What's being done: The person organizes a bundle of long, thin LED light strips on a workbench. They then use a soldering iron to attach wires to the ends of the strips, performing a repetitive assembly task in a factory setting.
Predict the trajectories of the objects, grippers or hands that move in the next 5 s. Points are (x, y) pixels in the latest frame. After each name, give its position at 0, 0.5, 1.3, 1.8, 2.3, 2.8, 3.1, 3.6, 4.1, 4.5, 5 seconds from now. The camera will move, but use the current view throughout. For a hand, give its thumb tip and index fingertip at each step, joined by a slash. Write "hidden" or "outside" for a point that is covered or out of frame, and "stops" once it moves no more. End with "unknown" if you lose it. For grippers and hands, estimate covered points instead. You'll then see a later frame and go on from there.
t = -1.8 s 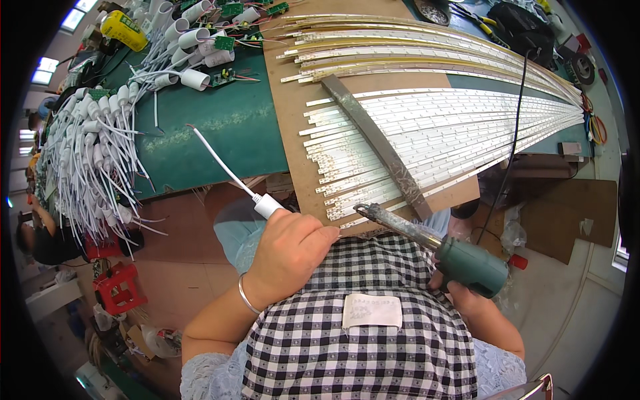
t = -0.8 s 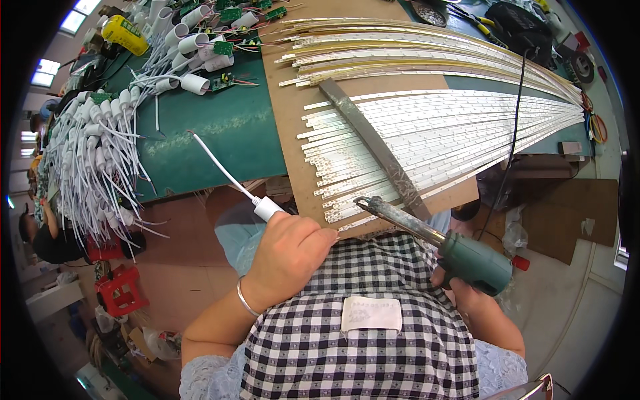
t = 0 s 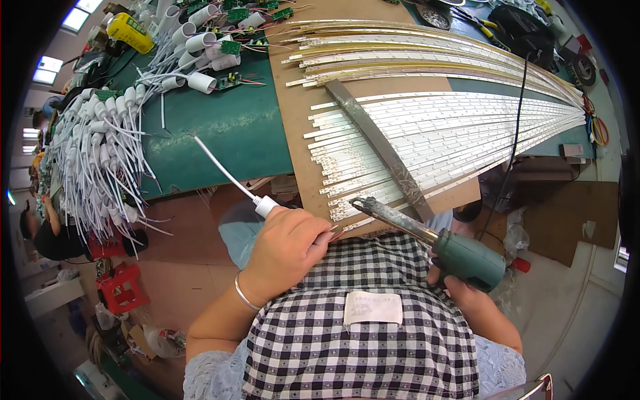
green soldering gun: (452, 252) (450, 254) (444, 259) (441, 264) (436, 266) (431, 266) (429, 264) (439, 261) (444, 207) (401, 178) (401, 178)
right hand: (439, 276)/(434, 260) (438, 283)/(431, 251) (432, 279)/(427, 264) (433, 284)/(427, 261) (432, 282)/(426, 271) (429, 279)/(423, 273) (424, 282)/(422, 268) (425, 281)/(422, 256) (424, 253)/(411, 208) (385, 227)/(378, 178) (385, 226)/(378, 177)

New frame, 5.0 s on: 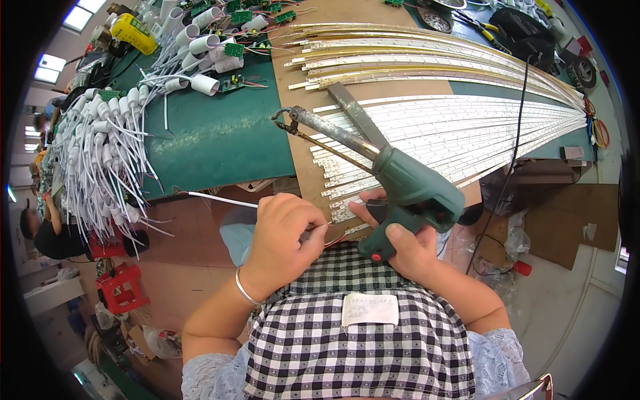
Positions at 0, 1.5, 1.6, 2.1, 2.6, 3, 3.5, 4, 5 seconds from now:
green soldering gun: (402, 181) (395, 183) (395, 184) (448, 266) (436, 271) (447, 269) (422, 191) (411, 197) (454, 262)
right hand: (386, 228)/(379, 180) (379, 230)/(373, 189) (379, 229)/(375, 186) (436, 284)/(430, 250) (425, 294)/(424, 264) (430, 283)/(428, 260) (401, 237)/(404, 173) (391, 242)/(404, 164) (441, 272)/(432, 254)

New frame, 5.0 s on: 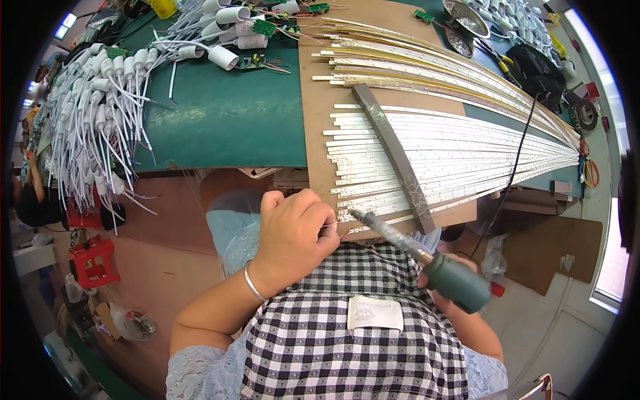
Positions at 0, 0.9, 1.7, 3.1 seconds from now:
green soldering gun: (445, 273) (452, 238) (425, 210) (410, 211)
right hand: (434, 281)/(424, 264) (425, 272)/(414, 223) (401, 251)/(383, 205) (396, 251)/(387, 186)

